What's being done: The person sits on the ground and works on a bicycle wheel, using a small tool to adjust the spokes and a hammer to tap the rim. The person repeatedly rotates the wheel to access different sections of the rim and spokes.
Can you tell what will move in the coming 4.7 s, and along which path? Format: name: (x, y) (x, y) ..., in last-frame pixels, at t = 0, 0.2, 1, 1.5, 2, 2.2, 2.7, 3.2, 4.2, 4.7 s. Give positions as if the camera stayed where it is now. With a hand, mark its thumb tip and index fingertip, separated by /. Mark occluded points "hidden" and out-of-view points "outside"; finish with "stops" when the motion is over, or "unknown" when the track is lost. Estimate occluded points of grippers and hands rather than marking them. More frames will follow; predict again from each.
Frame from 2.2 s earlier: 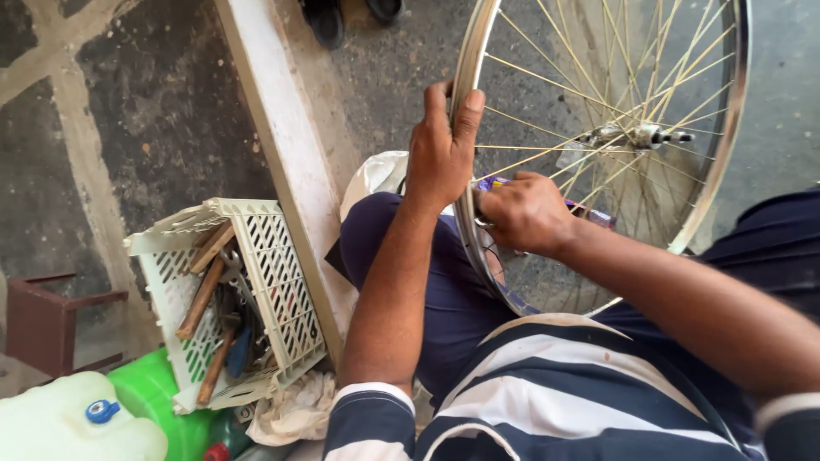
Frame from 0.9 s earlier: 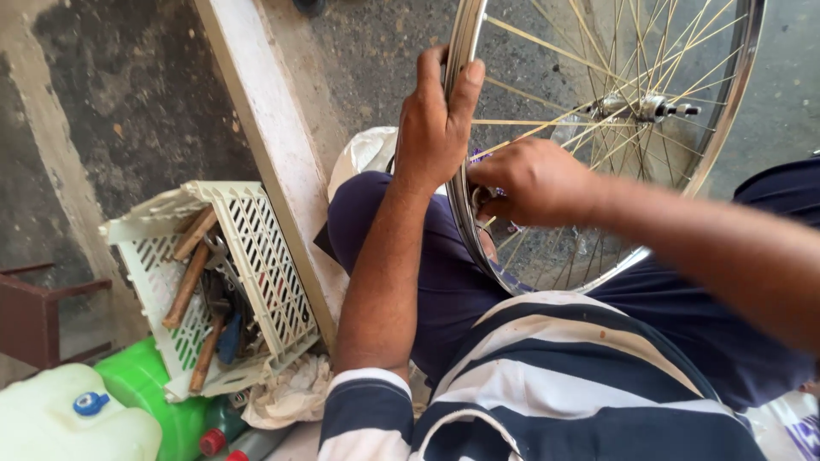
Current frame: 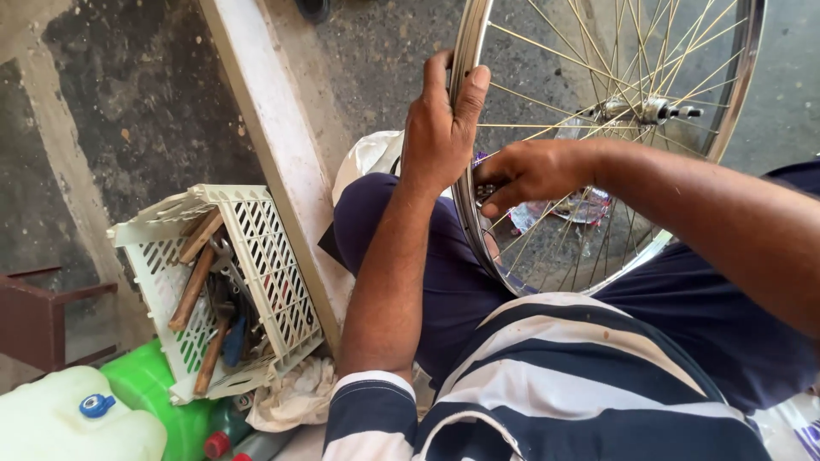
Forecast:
silver spoked bicycle wheel: (618, 111) (614, 113) (604, 100) (611, 104) (596, 105) (592, 104) (595, 100) (601, 113) (610, 106) (609, 104)
small round metal spoke wrench: (484, 193) (485, 197) (504, 162) (475, 195) (464, 187) (471, 193) (473, 193) (478, 198) (483, 195) (478, 187)
left hand: (481, 74)/(466, 59) (476, 76)/(462, 61) (482, 147)/(421, 101) (478, 73)/(437, 17) (472, 74)/(436, 23) (471, 68)/(446, 45) (473, 63)/(439, 20) (467, 61)/(442, 27) (470, 53)/(453, 22) (466, 115)/(435, 77)
right hand: (484, 215)/(488, 205) (481, 220)/(476, 189) (506, 180)/(509, 159) (483, 203)/(475, 185) (472, 207)/(476, 198) (486, 211)/(483, 192) (479, 207)/(473, 190) (487, 221)/(473, 196) (484, 217)/(477, 192) (485, 190)/(473, 178)

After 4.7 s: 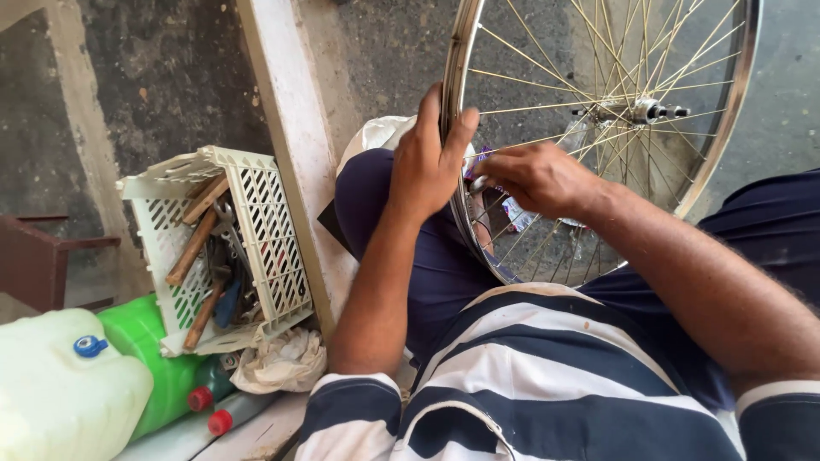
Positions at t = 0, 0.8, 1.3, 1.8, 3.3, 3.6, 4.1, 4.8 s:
silver spoked bicycle wheel: (610, 111) (592, 120) (591, 110) (585, 108) (598, 106) (594, 108) (597, 106) (603, 109)
small round metal spoke wrench: (479, 183) (491, 193) (469, 201) (472, 200) (473, 210) stops
left hand: (473, 110)/(448, 72) (469, 56)/(451, 24) (471, 52)/(456, 54) (473, 46)/(457, 52) (475, 37)/(456, 17) stops
right hand: (486, 186)/(476, 174) (496, 211)/(495, 194) (473, 208)/(468, 190) (470, 211)/(476, 191) (476, 213)/(475, 195) (480, 230)/(484, 216) stops

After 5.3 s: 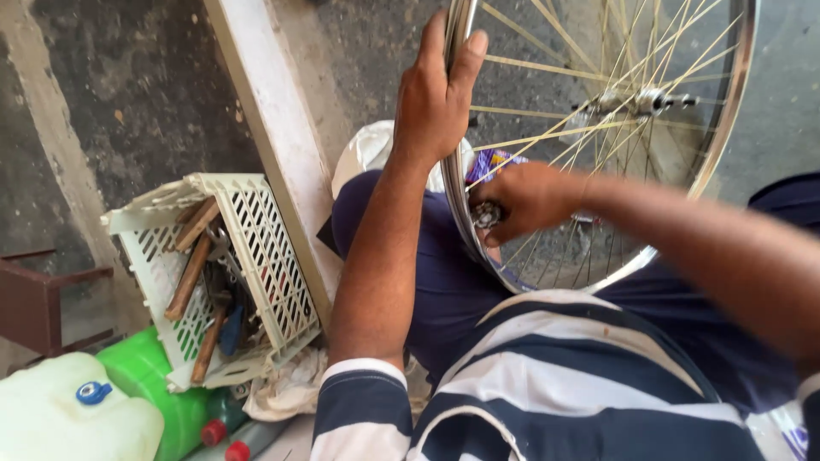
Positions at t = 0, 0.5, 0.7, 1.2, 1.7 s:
left hand: (476, 43)/(451, 9) (480, 42)/(463, 16) (478, 42)/(465, 21) (477, 41)/(461, 26) (490, 41)/(473, 55)
right hand: (490, 237)/(478, 216) (486, 234)/(483, 204) (489, 216)/(473, 202) (481, 221)/(488, 211) (492, 230)/(485, 218)

